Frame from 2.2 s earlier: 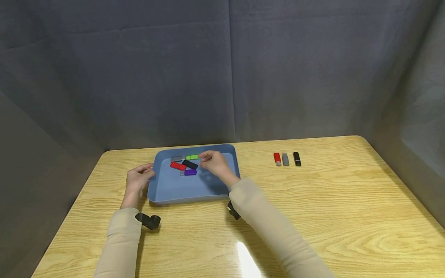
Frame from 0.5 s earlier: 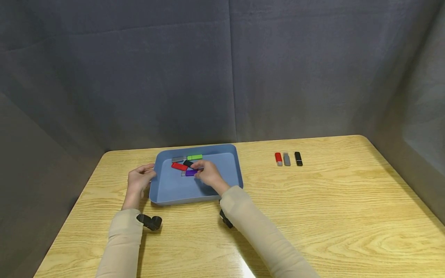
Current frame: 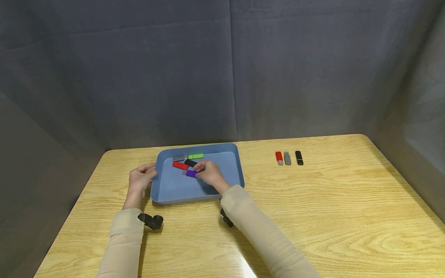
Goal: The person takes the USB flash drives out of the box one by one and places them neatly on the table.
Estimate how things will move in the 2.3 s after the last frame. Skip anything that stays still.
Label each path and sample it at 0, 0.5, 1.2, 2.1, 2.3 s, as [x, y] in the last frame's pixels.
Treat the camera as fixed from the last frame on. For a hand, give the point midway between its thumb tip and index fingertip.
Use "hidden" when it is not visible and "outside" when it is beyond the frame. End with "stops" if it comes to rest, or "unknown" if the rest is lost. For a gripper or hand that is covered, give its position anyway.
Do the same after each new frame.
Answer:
purple USB flash drive: [191, 174] [191, 174] [196, 174] [208, 160] [212, 158]
right hand: [198, 171] [198, 172] [202, 173] [210, 160] [213, 157]

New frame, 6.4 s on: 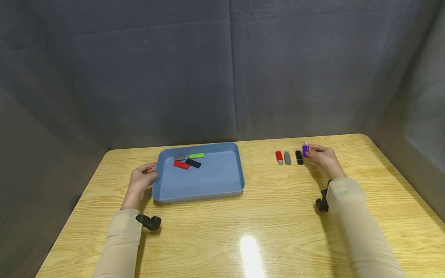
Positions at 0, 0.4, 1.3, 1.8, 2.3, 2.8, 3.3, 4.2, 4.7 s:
purple USB flash drive: [305, 150] [309, 151] [312, 156] [312, 156] stops
right hand: [302, 148] [306, 149] [309, 154] [308, 155] [308, 155] [308, 155] [309, 156] [310, 148] [293, 138]

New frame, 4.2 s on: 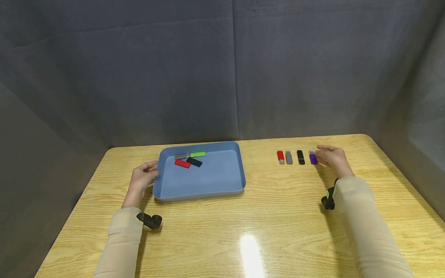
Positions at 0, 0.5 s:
right hand: [311, 148] [295, 138]

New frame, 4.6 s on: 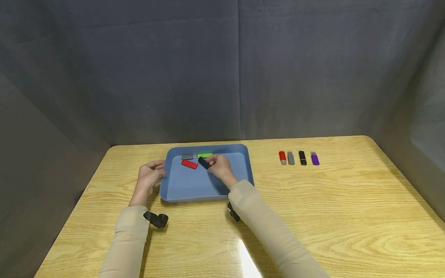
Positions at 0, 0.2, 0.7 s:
black rectangular USB flash drive: [204, 164] [205, 164] [211, 157]
right hand: [209, 164] [211, 164] [215, 156]

